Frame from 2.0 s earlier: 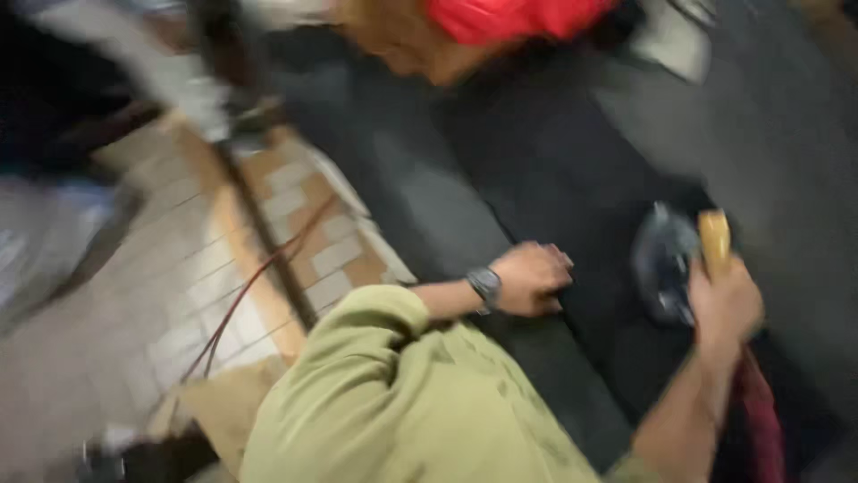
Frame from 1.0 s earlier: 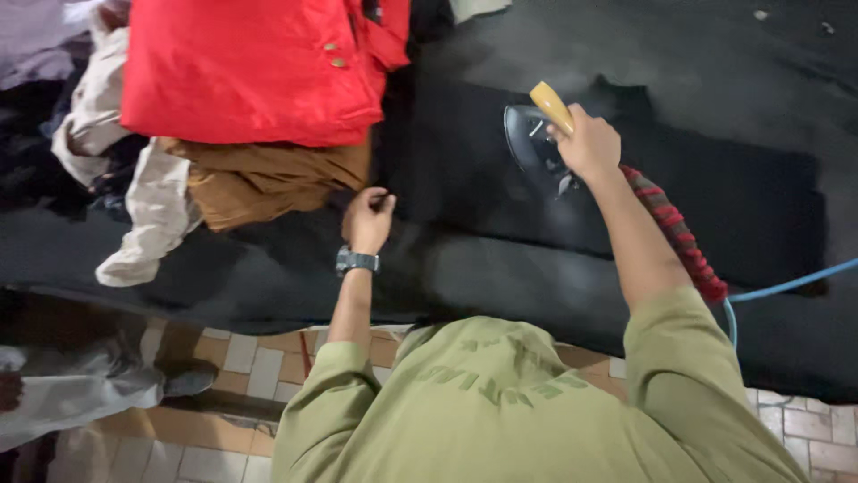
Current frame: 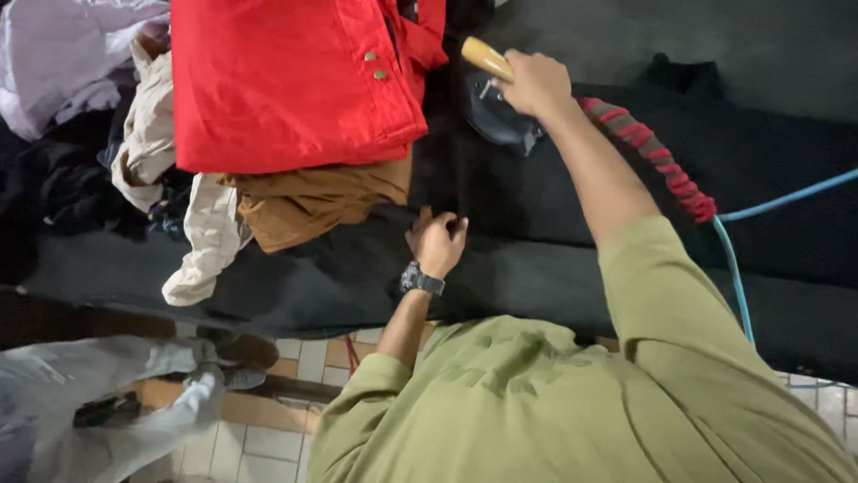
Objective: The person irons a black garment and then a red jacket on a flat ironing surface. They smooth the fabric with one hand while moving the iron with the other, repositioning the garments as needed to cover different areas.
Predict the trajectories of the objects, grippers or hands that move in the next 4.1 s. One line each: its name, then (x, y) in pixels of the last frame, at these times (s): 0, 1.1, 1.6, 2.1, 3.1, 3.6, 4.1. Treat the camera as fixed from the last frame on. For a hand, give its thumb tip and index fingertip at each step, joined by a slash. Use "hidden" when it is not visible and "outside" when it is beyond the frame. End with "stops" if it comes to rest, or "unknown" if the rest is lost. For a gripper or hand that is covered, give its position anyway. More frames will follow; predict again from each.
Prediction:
steam iron with wooden handle: (501, 101) (478, 120) (500, 232) (635, 142) (785, 239) outside outside
black garment: (637, 174) (627, 181) (669, 182) stops
left hand: (466, 220)/(455, 221) (432, 219)/(426, 197) (451, 209)/(446, 187) (497, 240)/(494, 216) (497, 200)/(485, 169) (467, 208)/(458, 206) (473, 231)/(482, 236)
right hand: (494, 83)/(511, 69) (466, 97)/(481, 77) (510, 232)/(501, 217) (623, 130)/(646, 113) (773, 224)/(796, 218) outside (674, 229)/(694, 185)

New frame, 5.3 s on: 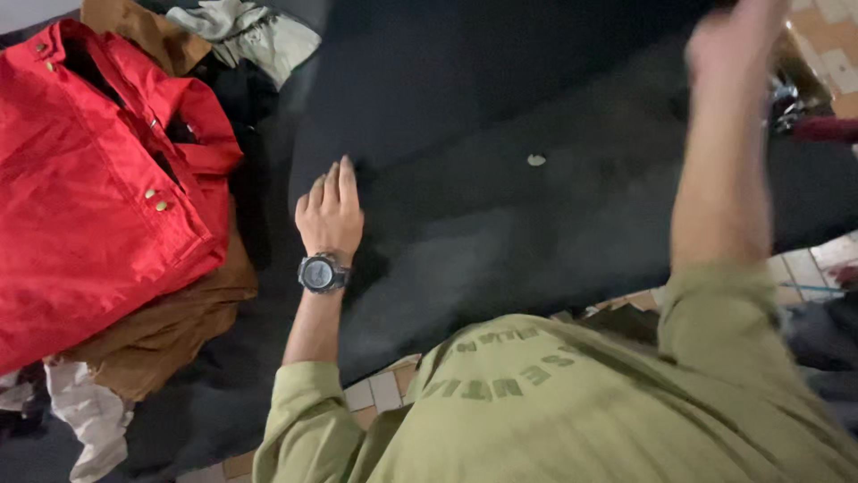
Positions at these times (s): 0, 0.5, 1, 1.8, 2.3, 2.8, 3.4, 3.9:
steam iron with wooden handle: (794, 87) (794, 87) (794, 87) (794, 87) (794, 87) (794, 87) (770, 87) (748, 83)
black garment: (483, 60) (488, 132) (493, 132) (451, 125) (472, 177) (453, 186) (460, 202) (470, 200)
left hand: (346, 193)/(346, 166) (333, 237)/(339, 235) (305, 191)/(331, 191) (196, 213)/(207, 230) (299, 259)/(304, 259) (298, 280)/(279, 290) (276, 303)/(266, 316) (283, 301)/(283, 309)

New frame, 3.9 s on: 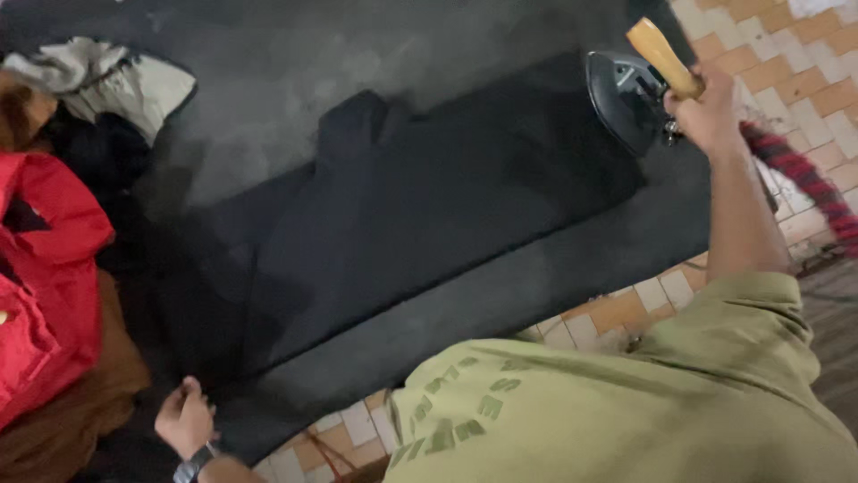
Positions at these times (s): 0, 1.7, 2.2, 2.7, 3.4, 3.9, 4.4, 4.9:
steam iron with wooden handle: (638, 97) hidden (345, 182) (273, 244) (160, 407) (236, 249) (203, 364) (203, 295)
black garment: (395, 221) (341, 210) (376, 212) (396, 226) (374, 207) (379, 230) (373, 210) (383, 245)
left hand: (189, 374)/(193, 379) (185, 359)/(192, 370) (193, 366)/(193, 382) (200, 365)/(202, 376) (169, 384)/(180, 383) (161, 396)/(152, 393) (166, 396)/(158, 390) (167, 402)/(161, 397)

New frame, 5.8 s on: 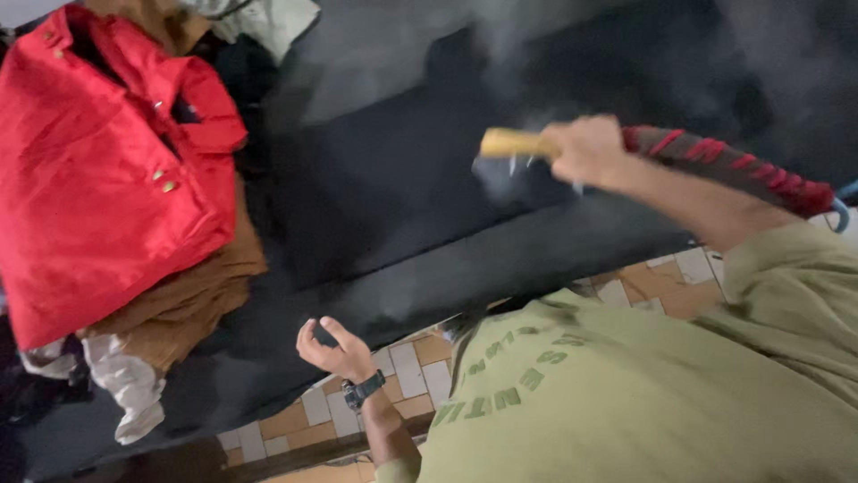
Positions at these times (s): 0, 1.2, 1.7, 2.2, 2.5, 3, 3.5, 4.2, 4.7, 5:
steam iron with wooden handle: (523, 161) (605, 113) (801, 53) (802, 35) stops
black garment: (496, 148) (496, 148) (496, 148) (496, 148) (513, 122) outside outside outside stops
red jacket: (114, 168) (114, 168) (114, 168) (114, 168) (114, 168) (114, 168) (114, 168) (114, 168) (114, 168) (131, 178)
left hand: (322, 317)/(312, 319) (423, 221)/(408, 219) (375, 272)/(378, 270) (355, 250)/(367, 266) (340, 233)/(361, 244) outside outside outside (213, 202)/(147, 208) (217, 197)/(193, 198)
right hand: (553, 153)/(550, 141) (634, 127)/(629, 115) (821, 57)/outside (711, 132)/(709, 150) (681, 137)/(670, 161) outside outside outside (548, 215)/(550, 194) (542, 207)/(542, 185)

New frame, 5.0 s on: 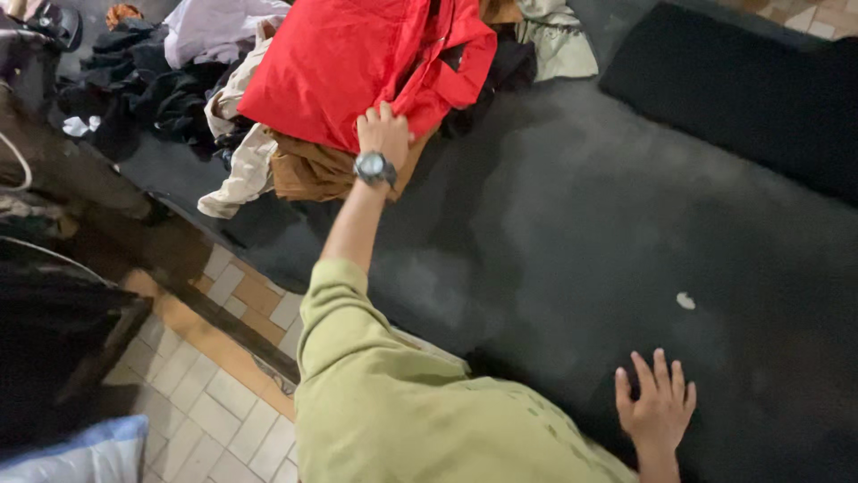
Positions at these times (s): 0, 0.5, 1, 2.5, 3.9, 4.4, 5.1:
red jacket: (369, 67) (578, 239) (622, 263) (635, 231) (624, 284) (595, 300) (574, 311)
left hand: (412, 135)/(398, 121) (626, 337)/(644, 301) (513, 225)/(502, 202) (472, 204)/(467, 189) (511, 323)/(509, 312) (488, 322)/(501, 300) (569, 337)/(557, 306)
right hand: (621, 373)/(635, 356) (664, 347)/(653, 319) (833, 334)/(828, 318) (839, 374)/(846, 365) (764, 438)/(785, 433) (744, 466)/(751, 444) (675, 417)/(682, 407)

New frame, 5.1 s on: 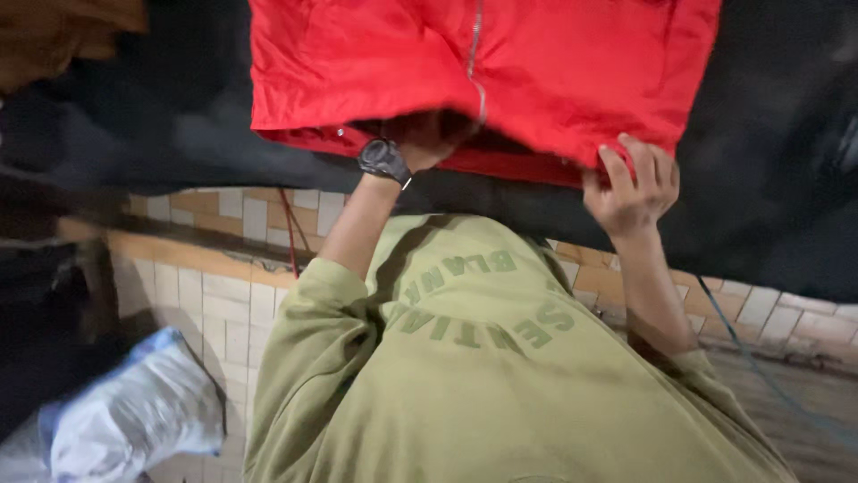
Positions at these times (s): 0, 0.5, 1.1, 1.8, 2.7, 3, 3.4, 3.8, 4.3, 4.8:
steam iron with wooden handle: outside outside outside outside outside outside (791, 180) (439, 241) (371, 182) (230, 143)
red jacket: (476, 74) (458, 23) outside outside (449, 73) (427, 81) (444, 95) (440, 97) (414, 99) (418, 107)
left hand: (470, 112)/(445, 76) (447, 72)/(416, 36) (447, 53)/(419, 12) (508, 74)/(490, 33) (462, 116)/(452, 74) (446, 152)/(447, 113) (484, 92)/(502, 87) (530, 114)/(534, 94) (270, 140)/(275, 139) (257, 129)/(250, 104)
right hand: (603, 161)/(608, 147) (492, 201)/(493, 192) (493, 167)/(504, 148) (535, 166)/(553, 156) (542, 211)/(549, 199) (770, 176)/(794, 175) (841, 137)/outside (594, 247)/(621, 233) (515, 199)/(510, 171) (408, 171)/(417, 150)

